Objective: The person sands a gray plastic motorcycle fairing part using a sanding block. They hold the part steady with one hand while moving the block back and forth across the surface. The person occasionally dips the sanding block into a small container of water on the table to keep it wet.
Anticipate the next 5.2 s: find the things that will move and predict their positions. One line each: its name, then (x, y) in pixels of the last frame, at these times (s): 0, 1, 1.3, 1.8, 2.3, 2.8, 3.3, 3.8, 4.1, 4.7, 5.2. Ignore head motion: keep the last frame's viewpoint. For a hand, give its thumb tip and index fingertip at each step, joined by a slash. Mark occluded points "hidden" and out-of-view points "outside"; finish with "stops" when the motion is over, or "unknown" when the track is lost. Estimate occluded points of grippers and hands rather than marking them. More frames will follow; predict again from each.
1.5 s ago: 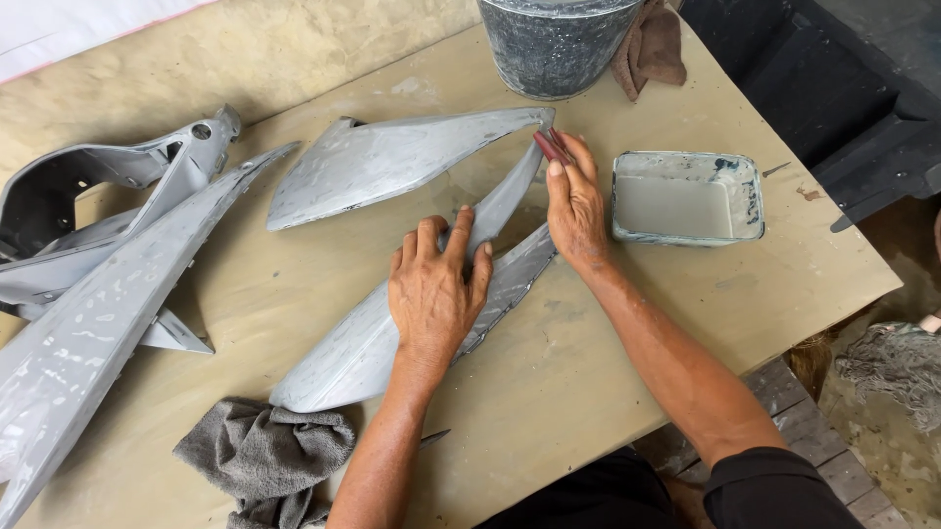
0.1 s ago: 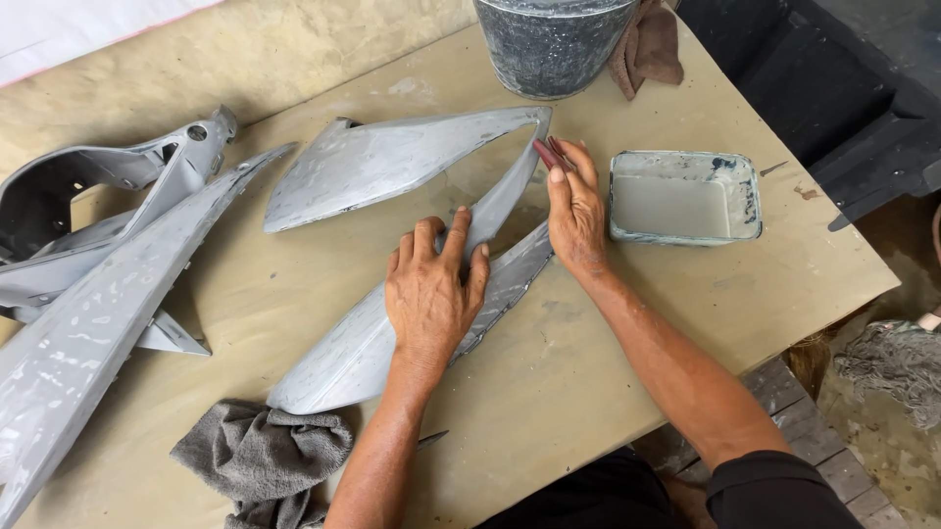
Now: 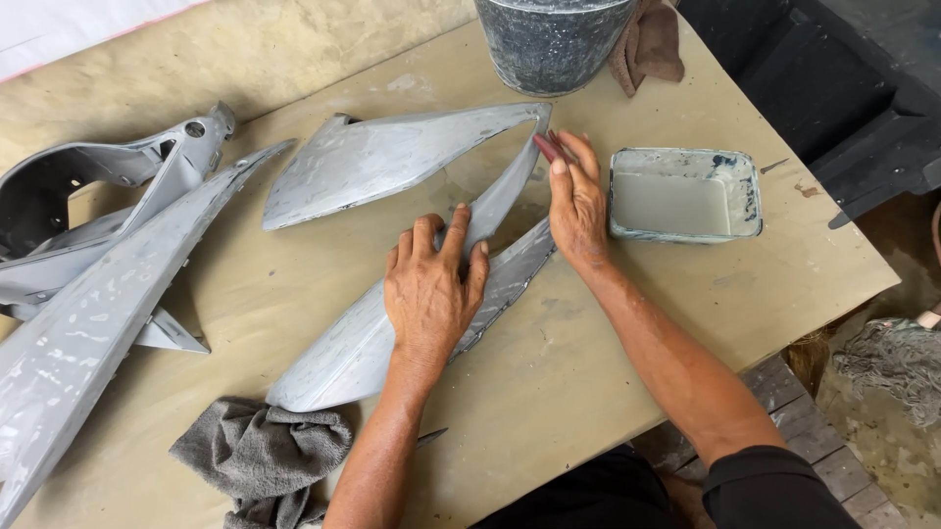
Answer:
dark red sanding block: (550, 148) (542, 165) (544, 156) (534, 168) (538, 156) (547, 140) (536, 166) (540, 153) (533, 167) (572, 148) (656, 192)
left hand: (481, 243)/(463, 209) (480, 244)/(463, 211) (480, 245)/(463, 212) (479, 244)/(464, 210) (479, 246)/(463, 213) (480, 247)/(463, 213) (478, 245)/(461, 212) (478, 245)/(461, 212) (479, 246)/(463, 211) (484, 252)/(465, 216) (628, 248)/(624, 208)
right hand: (555, 163)/(543, 142) (543, 182)/(532, 161) (545, 176)/(535, 156) (535, 187)/(523, 163) (539, 175)/(532, 147) (548, 160)/(549, 132) (531, 189)/(528, 156) (541, 176)/(537, 145) (534, 187)/(527, 158) (573, 164)/(555, 146) (658, 206)/(681, 219)

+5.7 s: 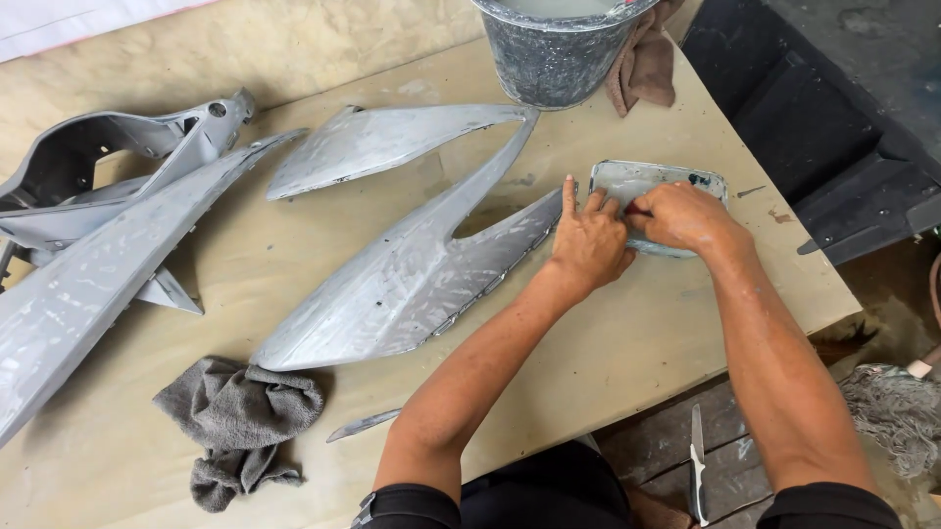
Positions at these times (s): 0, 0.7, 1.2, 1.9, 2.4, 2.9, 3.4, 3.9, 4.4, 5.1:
dark red sanding block: (632, 210) (503, 169) (521, 150) (523, 149) (525, 140) (513, 164) (516, 140) (507, 143) (518, 155) (517, 166)
left hand: (627, 257)/(614, 223) (468, 207)/(445, 183) (469, 216)/(446, 193) (466, 214)/(454, 183) (466, 213)/(459, 181) (466, 214)/(458, 183) (464, 211)/(453, 177) (465, 213)/(455, 180) (468, 216)/(458, 185) (469, 217)/(460, 187)
right hand: (637, 223)/(646, 233) (499, 199)/(499, 156) (518, 176)/(516, 137) (523, 175)/(520, 139) (522, 168)/(520, 133) (507, 189)/(506, 150) (517, 156)/(513, 141) (514, 152)/(508, 148) (514, 170)/(511, 148) (515, 183)/(515, 154)

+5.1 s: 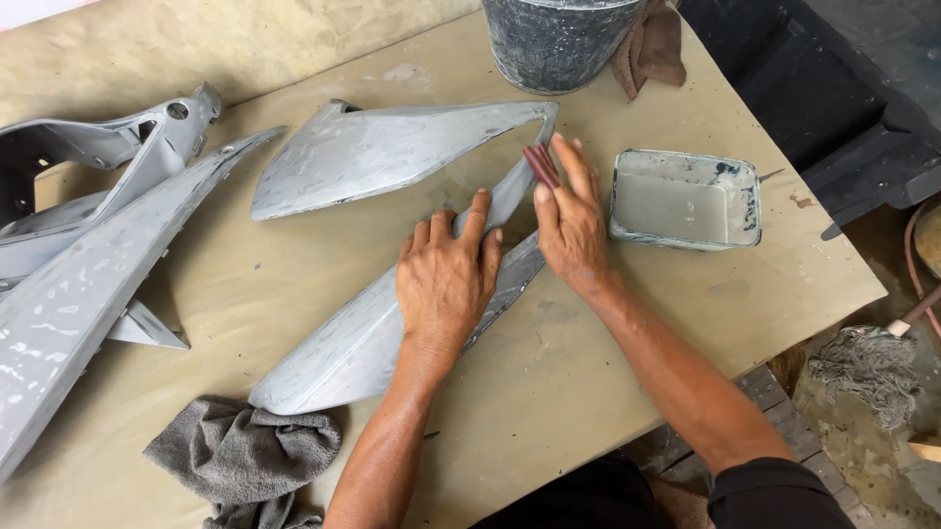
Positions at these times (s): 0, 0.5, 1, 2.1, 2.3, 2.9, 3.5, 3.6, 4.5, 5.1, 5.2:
dark red sanding block: (541, 166) (555, 135) (562, 136) (551, 167) (552, 164) (531, 202) (548, 167) (540, 182) (552, 153) (553, 142) (543, 167)
right hand: (541, 186)/(537, 151) (553, 157)/(554, 126) (558, 160)/(556, 133) (548, 186)/(545, 156) (553, 182)/(551, 150) (539, 211)/(528, 180) (545, 193)/(540, 164) (540, 202)/(532, 174) (553, 175)/(545, 151) (554, 167)/(547, 145) (543, 187)/(535, 160)

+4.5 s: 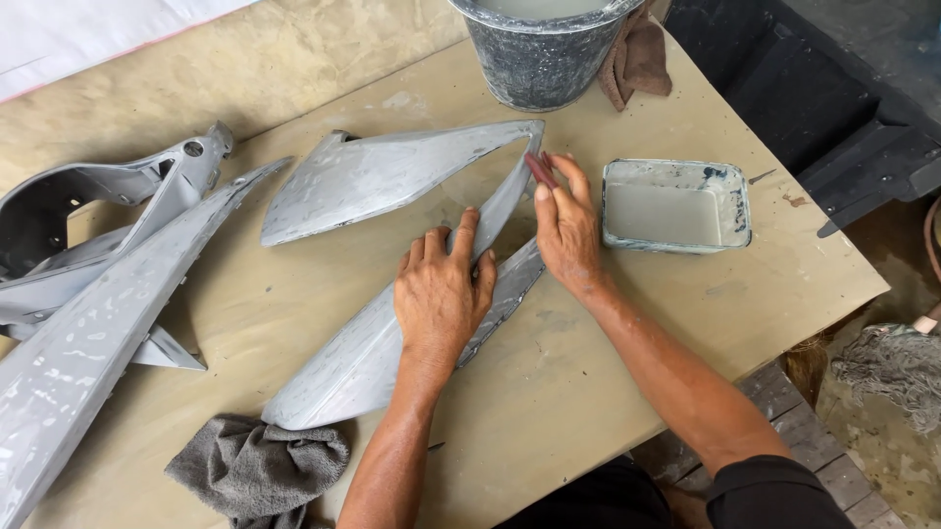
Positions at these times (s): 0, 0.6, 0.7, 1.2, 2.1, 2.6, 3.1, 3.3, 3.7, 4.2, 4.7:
dark red sanding block: (540, 169) (541, 159) (532, 182) (505, 228) (494, 235) (471, 271) (477, 254) (479, 238) (479, 234) (463, 258) (464, 252)
left hand: (484, 253)/(469, 213) (484, 252)/(470, 213) (485, 252)/(469, 213) (485, 254)/(467, 215) (437, 302)/(393, 263) stops
right hand: (541, 189)/(534, 168) (543, 182)/(536, 162) (532, 201)/(524, 176) (505, 248)/(494, 211) (495, 257)/(478, 224) (473, 292)/(454, 256) (481, 270)/(463, 236) (482, 259)/(466, 221) (484, 251)/(467, 216) (468, 277)/(451, 240) (472, 268)/(456, 235)

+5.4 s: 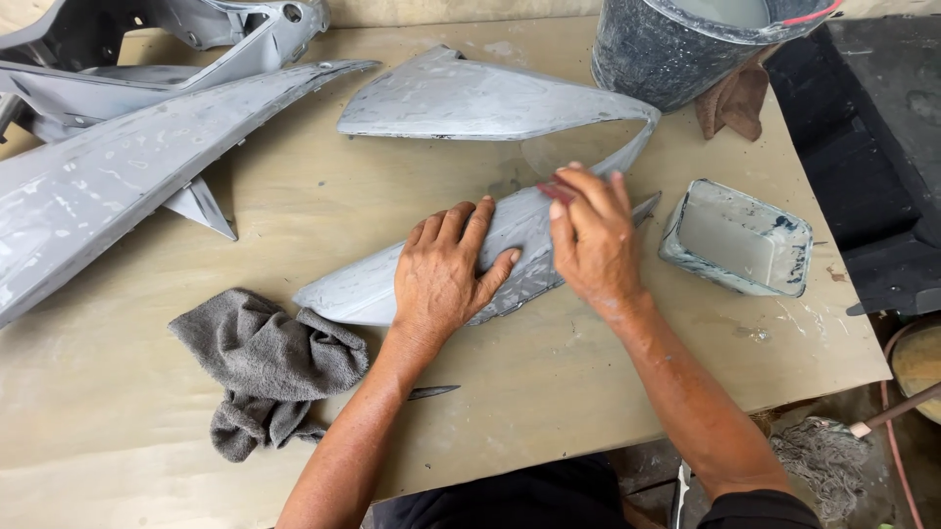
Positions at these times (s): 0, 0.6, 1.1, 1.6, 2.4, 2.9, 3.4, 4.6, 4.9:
dark red sanding block: (557, 191) (555, 180) (523, 192) (531, 176) (519, 182) (522, 181) (540, 198) (518, 218) (533, 203)
left hand: (513, 250)/(486, 200) (512, 251)/(485, 200) (514, 249)/(482, 200) (514, 250)/(481, 203) (515, 249)/(480, 203) (515, 248)/(471, 195) (513, 247)/(475, 200) (510, 248)/(475, 198) (509, 247)/(467, 192)
right hand: (557, 199)/(547, 193) (554, 191)/(550, 189) (518, 205)/(515, 201) (536, 179)/(546, 196) (517, 192)/(522, 199) (526, 187)/(531, 196) (542, 212)/(535, 203) (517, 230)/(510, 215) (532, 214)/(526, 203)

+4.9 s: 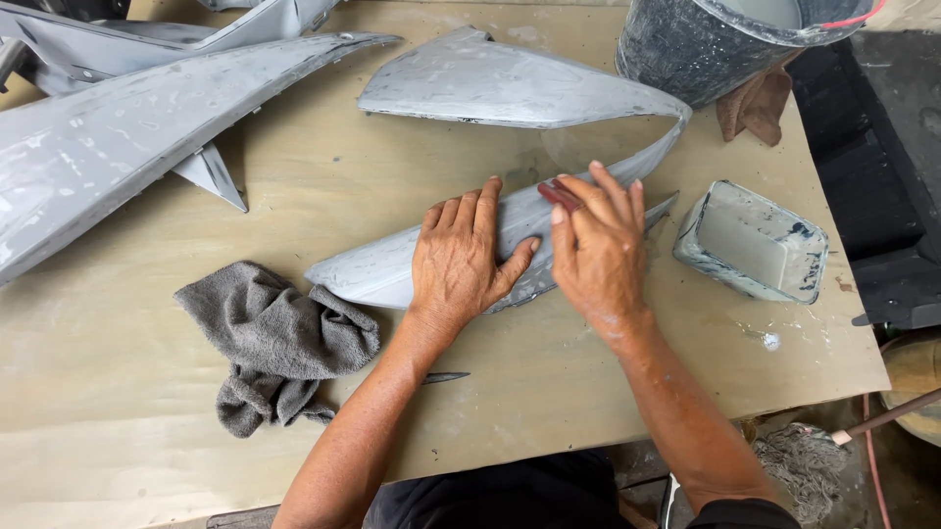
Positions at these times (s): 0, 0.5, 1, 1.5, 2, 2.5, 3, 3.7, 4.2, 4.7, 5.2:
dark red sanding block: (559, 197) (529, 212) (520, 213) (533, 201) (538, 194) (517, 205) (509, 206) (534, 204) (524, 223) (549, 218) (544, 223)
left hand: (531, 240)/(493, 180) (524, 240)/(489, 177) (523, 242)/(486, 176) (524, 239)/(485, 173) (526, 241)/(482, 170) (520, 244)/(483, 173) (519, 243)/(484, 171) (528, 243)/(488, 173) (528, 245)/(496, 175) (535, 244)/(505, 179) (537, 240)/(517, 188)
right hand: (559, 208)/(551, 197) (528, 225)/(523, 213) (521, 226)/(515, 215) (533, 215)/(531, 201) (538, 211)/(537, 196) (516, 218)/(511, 209) (510, 220)/(503, 206) (534, 219)/(526, 209) (525, 236)/(518, 222) (544, 233)/(538, 215) (538, 239)/(535, 210)

